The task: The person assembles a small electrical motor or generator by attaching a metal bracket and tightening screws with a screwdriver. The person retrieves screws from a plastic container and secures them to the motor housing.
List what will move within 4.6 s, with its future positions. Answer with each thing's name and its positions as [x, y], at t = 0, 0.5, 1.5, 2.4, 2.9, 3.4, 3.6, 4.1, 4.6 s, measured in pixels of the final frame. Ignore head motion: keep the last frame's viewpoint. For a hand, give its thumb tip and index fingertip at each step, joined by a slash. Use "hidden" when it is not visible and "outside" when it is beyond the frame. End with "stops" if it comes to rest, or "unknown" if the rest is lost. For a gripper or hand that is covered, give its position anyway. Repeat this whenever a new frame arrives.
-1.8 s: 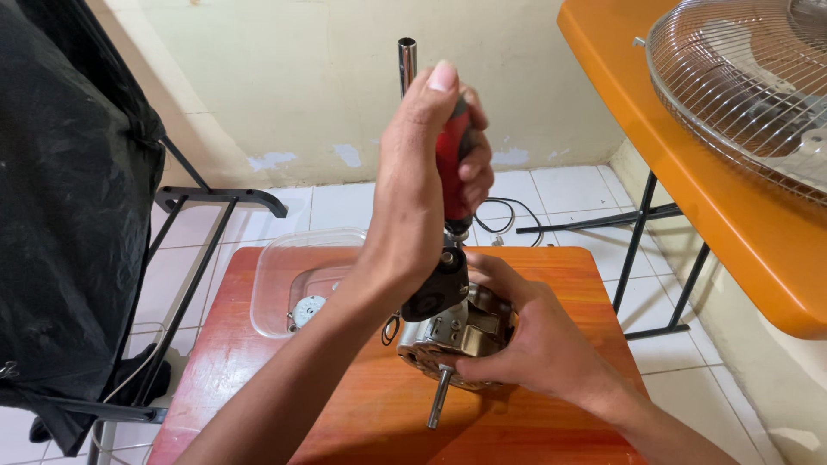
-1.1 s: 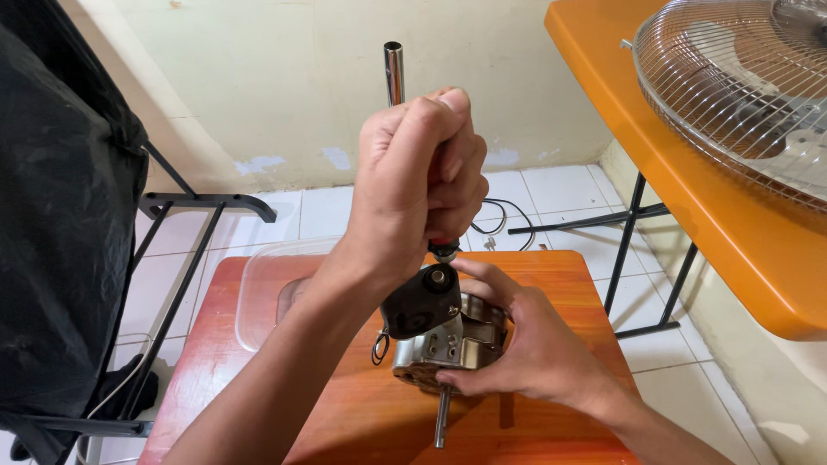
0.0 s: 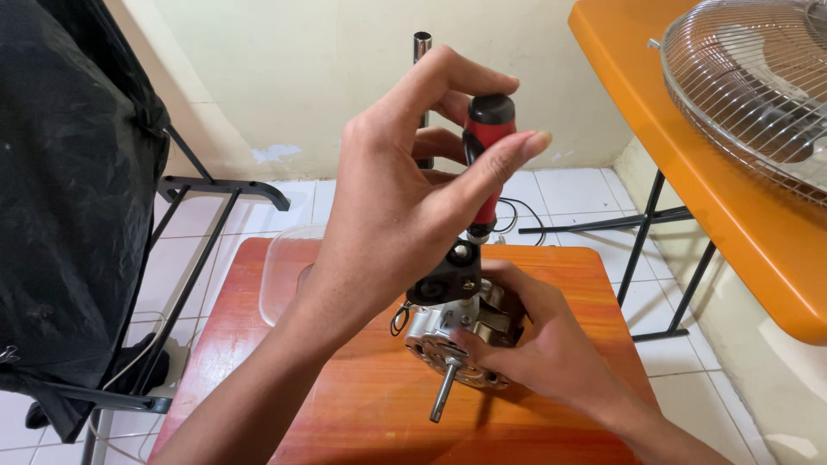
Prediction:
red and black screwdriver: [486, 181] [490, 155] [477, 139] [471, 152] [485, 158] [487, 157] [481, 160] [475, 144] [485, 151]
left hand: [537, 139]/[509, 98] [537, 144]/[517, 102] [516, 124]/[497, 89] [522, 144]/[487, 99] [512, 142]/[494, 109] [520, 128]/[512, 79] [513, 126]/[491, 85] [522, 106]/[492, 73] [531, 107]/[497, 78]
right hand: [455, 343]/[459, 281] [472, 345]/[470, 283] [483, 350]/[483, 265] [475, 349]/[472, 268] [464, 352]/[468, 271] [471, 345]/[467, 275] [477, 350]/[470, 281] [481, 351]/[490, 272] [491, 348]/[473, 282]

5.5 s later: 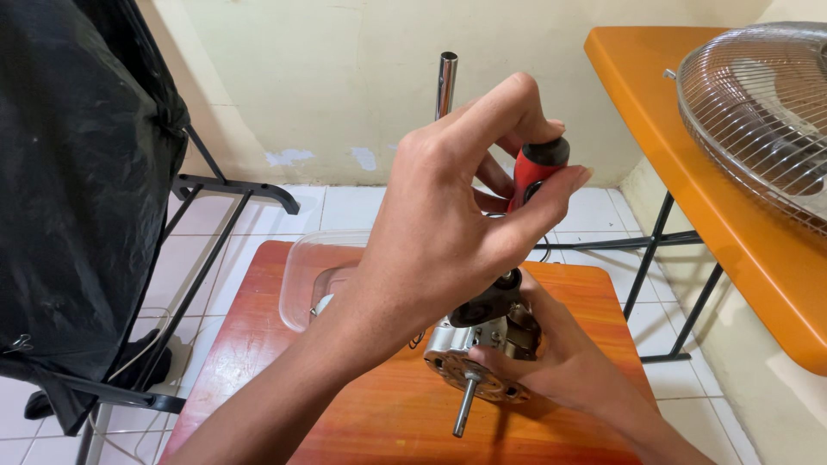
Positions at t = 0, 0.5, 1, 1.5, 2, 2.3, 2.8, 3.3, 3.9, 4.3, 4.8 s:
red and black screwdriver: [529, 196] [536, 220] [526, 218] [537, 203] [528, 186] [539, 190] [510, 184] [515, 204] [524, 193] [511, 200] [541, 201]
left hand: [580, 175]/[533, 148] [583, 173]/[567, 148] [579, 190]/[550, 150] [602, 183]/[574, 138] [576, 170]/[557, 135] [594, 177]/[578, 135] [541, 126]/[536, 105] [545, 119]/[528, 168] [536, 109]/[520, 177] [538, 126]/[518, 190] [535, 113]/[552, 176]
right hand: [474, 359]/[483, 293] [471, 353]/[478, 306] [508, 369]/[498, 314] [516, 351]/[503, 285] [463, 353]/[481, 298] [457, 335]/[479, 285] [462, 332]/[476, 300] [467, 339]/[477, 283] [458, 336]/[473, 307] [462, 346]/[473, 312] [455, 341]/[476, 308]

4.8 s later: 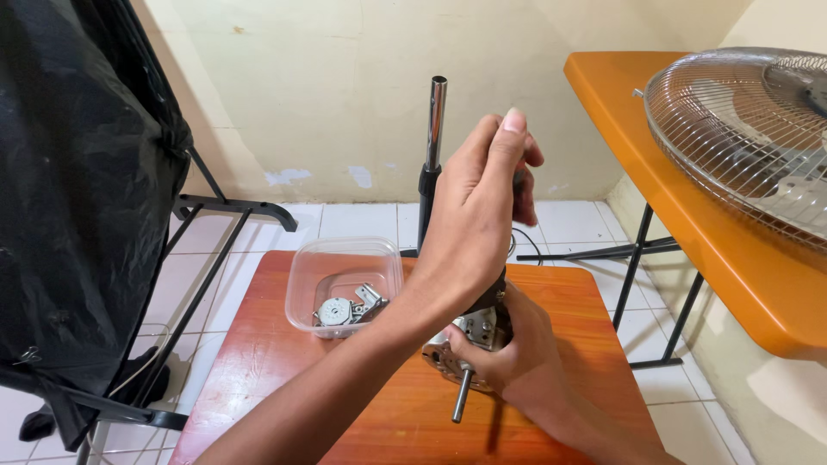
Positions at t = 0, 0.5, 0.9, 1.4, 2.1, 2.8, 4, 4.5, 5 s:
red and black screwdriver: [519, 194] [505, 197] [510, 203] [517, 190] [516, 204] [519, 193] [477, 184] [506, 195] [494, 134]
left hand: [510, 119]/[529, 173] [554, 151]/[514, 190] [564, 153]/[516, 184] [537, 96]/[512, 180] [540, 110]/[538, 168] [532, 115]/[507, 192] [507, 201]/[481, 191] [531, 214]/[493, 201] [523, 146]/[512, 136]
right hand: [450, 331]/[469, 300] [455, 333]/[469, 297] [455, 331]/[465, 295] [447, 333]/[466, 300] [449, 337]/[465, 293] [447, 344]/[468, 302] [468, 362]/[483, 267] [491, 333]/[488, 314] [498, 338]/[493, 309]

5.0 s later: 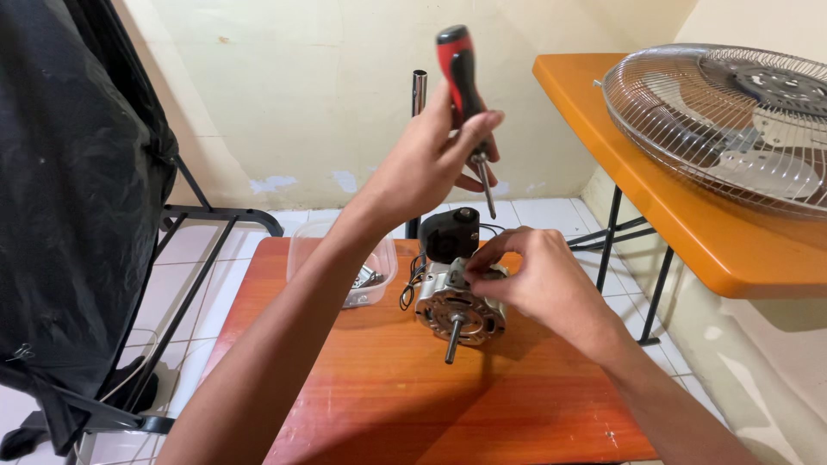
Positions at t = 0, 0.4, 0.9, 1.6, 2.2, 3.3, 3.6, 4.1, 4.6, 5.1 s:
red and black screwdriver: [467, 110] [379, 143] [349, 190] [375, 205] [372, 214] [365, 211] [362, 211] [365, 216] stops
left hand: [489, 117]/[481, 112] [385, 122]/[399, 140] [370, 182]/[373, 185] [402, 206]/[398, 206] [395, 209]/[392, 208] [388, 205]/[388, 205] stops
right hand: [480, 288]/[475, 265] [476, 279]/[479, 267] [475, 277]/[478, 258] [473, 280]/[479, 266] [469, 278]/[475, 261] [469, 273]/[478, 256] [472, 285]/[483, 265] [473, 276]/[474, 258] [477, 277]/[476, 260] [476, 283]/[470, 266]

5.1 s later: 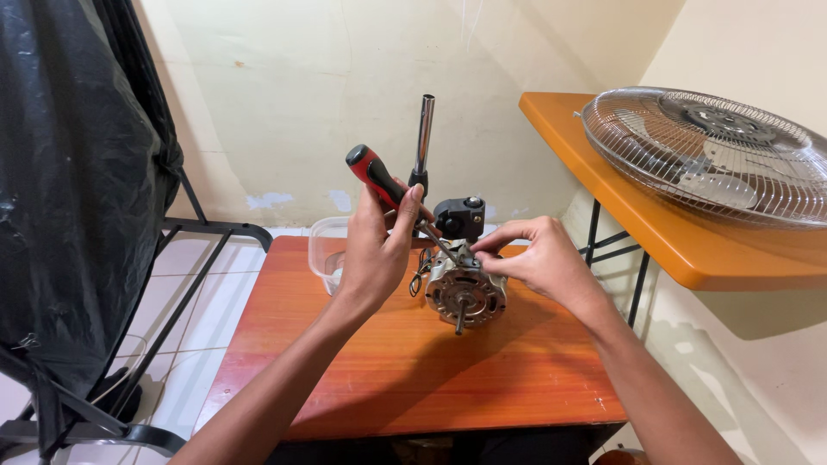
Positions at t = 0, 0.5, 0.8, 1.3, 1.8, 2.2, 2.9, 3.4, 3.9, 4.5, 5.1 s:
red and black screwdriver: [393, 196] [393, 196] [392, 195] [402, 198] [407, 205] [407, 208] [410, 206] [466, 181] [486, 170] stops
left hand: [417, 190]/[410, 194] [417, 190]/[410, 194] [417, 189]/[411, 193] [428, 199]/[423, 198] [430, 206]/[425, 201] [433, 210]/[427, 203] [435, 211]/[429, 203] [489, 189]/[468, 170] [491, 187]/[478, 94] [495, 133]/[497, 110] [523, 141]/[504, 106]
right hand: [482, 261]/[476, 248] [483, 261]/[472, 251] [481, 264]/[475, 257] [489, 266]/[476, 251] [478, 270]/[473, 257] [478, 264]/[470, 256] [477, 269]/[467, 257] [476, 265]/[471, 262] [487, 256]/[475, 252] [489, 182]/[466, 177] [469, 195]/[481, 186]

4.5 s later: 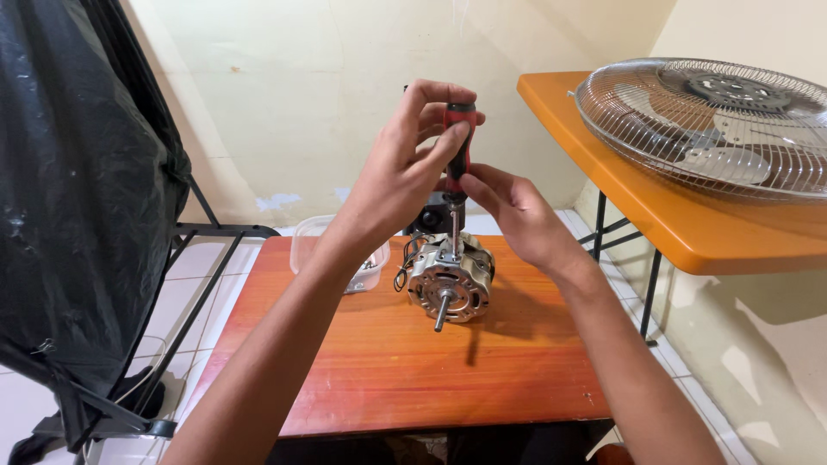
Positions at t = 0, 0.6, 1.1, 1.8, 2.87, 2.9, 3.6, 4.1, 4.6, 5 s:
left hand: [459, 130]/[461, 106] [485, 137]/[461, 103] [478, 129]/[465, 113] [483, 135]/[479, 115] [471, 132]/[475, 110] [470, 130]/[476, 109] [453, 133]/[477, 106] [442, 132]/[466, 95] [448, 130]/[464, 109] [467, 140]/[462, 121]
right hand: [464, 180]/[444, 176] [444, 194]/[457, 184] [450, 180]/[452, 160] [450, 195]/[449, 165] [463, 189]/[449, 169] [466, 187]/[448, 170] [465, 187]/[462, 165] [466, 185]/[451, 160] [464, 189]/[448, 171] [467, 196]/[455, 177]

